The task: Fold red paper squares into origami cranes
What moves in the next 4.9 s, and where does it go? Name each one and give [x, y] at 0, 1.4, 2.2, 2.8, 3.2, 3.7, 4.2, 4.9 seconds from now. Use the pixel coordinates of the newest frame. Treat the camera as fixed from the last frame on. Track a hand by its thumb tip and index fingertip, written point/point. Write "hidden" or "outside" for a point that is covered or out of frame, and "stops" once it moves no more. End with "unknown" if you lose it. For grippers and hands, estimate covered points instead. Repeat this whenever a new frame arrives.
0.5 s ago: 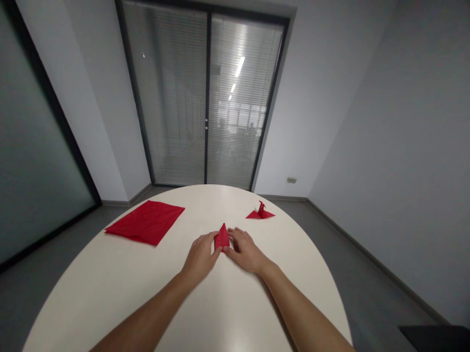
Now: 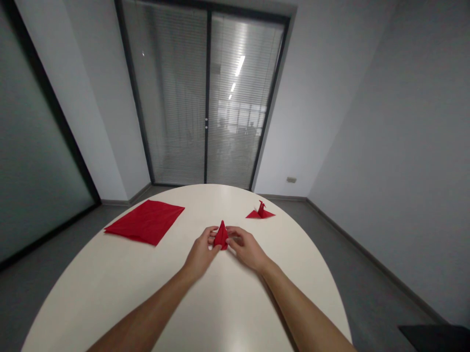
red origami crane: [221, 237] [224, 245] [227, 247] [226, 248] [226, 249] [226, 246] [229, 240] [228, 252]
left hand: [220, 245]/[219, 229] [218, 246]/[220, 247] [220, 254]/[226, 254] [222, 252]/[224, 255] [221, 251]/[223, 242] [225, 249]/[223, 239] [224, 243]/[222, 238] [218, 251]/[225, 254]
right hand: [227, 240]/[224, 233] [229, 245]/[230, 244] [232, 247]/[222, 248] [235, 249]/[228, 251] [229, 250]/[229, 243] [228, 252]/[228, 243] [230, 243]/[233, 241] [235, 249]/[228, 250]

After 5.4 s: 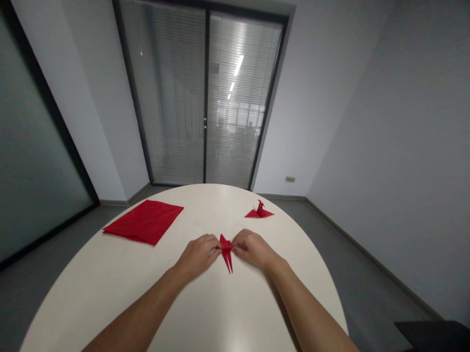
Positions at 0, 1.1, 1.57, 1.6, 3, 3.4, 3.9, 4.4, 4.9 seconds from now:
red origami crane: [226, 248] [223, 246] [224, 245] [224, 245] [223, 245] [223, 239] [227, 240] stops
left hand: [219, 250]/[224, 251] [216, 245]/[220, 242] [217, 246]/[225, 244] [217, 246]/[225, 244] [217, 247]/[226, 242] [216, 236]/[221, 234] [219, 234]/[223, 231] [219, 237]/[217, 229] [221, 241]/[221, 240]
right hand: [234, 248]/[228, 249] [228, 244]/[222, 238] [229, 246]/[220, 241] [230, 246]/[219, 240] [228, 246]/[224, 244] [234, 240]/[225, 228] [231, 239]/[227, 230] [232, 237]/[229, 237] [230, 243]/[227, 242]

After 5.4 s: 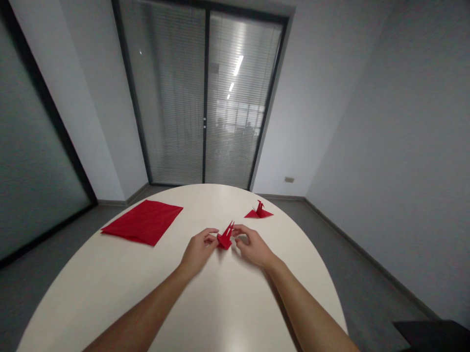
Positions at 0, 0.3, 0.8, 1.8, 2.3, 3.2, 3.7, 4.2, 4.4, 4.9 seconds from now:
right hand: [236, 241]/[228, 227] [235, 231]/[235, 227] [239, 234]/[235, 230] [234, 234]/[234, 235] [234, 232]/[233, 229] [232, 231]/[231, 232] [230, 237]/[226, 233] [232, 234]/[229, 227] stops

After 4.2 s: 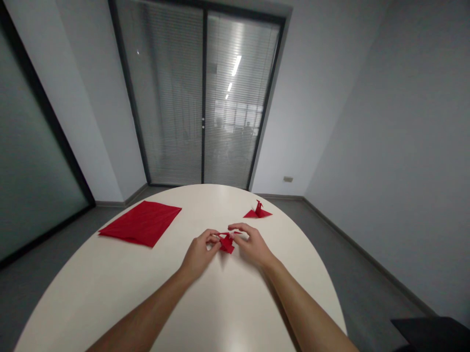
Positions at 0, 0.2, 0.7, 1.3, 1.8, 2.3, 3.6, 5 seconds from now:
red origami crane: [227, 243] [225, 240] [226, 244] [222, 235] [223, 235] [240, 224] [266, 223] [264, 221]
left hand: [221, 243]/[221, 237] [221, 239]/[218, 234] [222, 243]/[222, 233] [218, 235]/[214, 229] [221, 238]/[215, 229] [217, 241]/[215, 228] [217, 247]/[220, 236] [162, 227]/[164, 226]
right hand: [232, 235]/[228, 228] [233, 232]/[232, 221] [231, 232]/[230, 229] [229, 244]/[227, 225] [226, 244]/[227, 225] [241, 230]/[243, 216] [266, 227]/[272, 223] [227, 249]/[223, 239]

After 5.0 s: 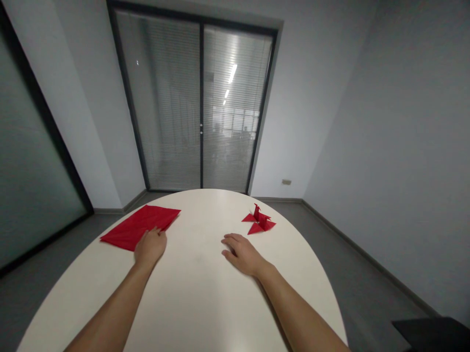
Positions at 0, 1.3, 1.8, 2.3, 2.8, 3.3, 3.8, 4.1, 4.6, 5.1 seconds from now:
red paper square: [142, 226] [205, 246] [210, 261] [217, 265] [216, 262] [211, 256] [208, 253] [208, 251] [208, 248] [207, 245]
left hand: [161, 232]/[163, 231] [224, 270]/[223, 255] [210, 252]/[212, 238] [208, 258]/[212, 249] [207, 249]/[205, 235] [200, 245]/[202, 231] [206, 245]/[211, 236] [210, 261]/[214, 241] [208, 255]/[210, 239] [206, 278]/[211, 250]
right hand: [225, 252]/[221, 242] [238, 228]/[233, 223] [223, 249]/[219, 238] [209, 249]/[208, 242] [215, 249]/[218, 234] [208, 264]/[212, 240] [205, 281]/[209, 242] [206, 278]/[208, 242] [215, 285]/[213, 244] [216, 280]/[215, 243]

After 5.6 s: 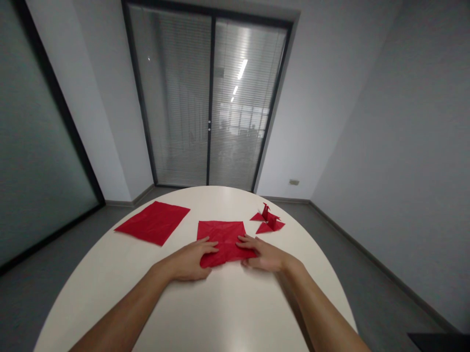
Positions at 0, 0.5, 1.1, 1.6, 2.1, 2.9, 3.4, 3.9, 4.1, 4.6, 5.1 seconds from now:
left hand: [208, 270]/[221, 249] [207, 265]/[214, 242] [204, 235]/[203, 224] [218, 253]/[222, 232] [218, 254]/[225, 242] [214, 247]/[218, 234] [224, 266]/[224, 243] [221, 258]/[221, 242] [219, 256]/[223, 247] [219, 256]/[222, 250] [216, 250]/[219, 252]
right hand: [243, 265]/[235, 243] [245, 243]/[243, 249] [247, 234]/[247, 236] [244, 237]/[245, 222] [219, 253]/[219, 237] [223, 259]/[228, 237] [231, 249]/[230, 244] [230, 261]/[224, 247] [233, 255]/[226, 248] [234, 264]/[227, 248] [235, 259]/[230, 245]

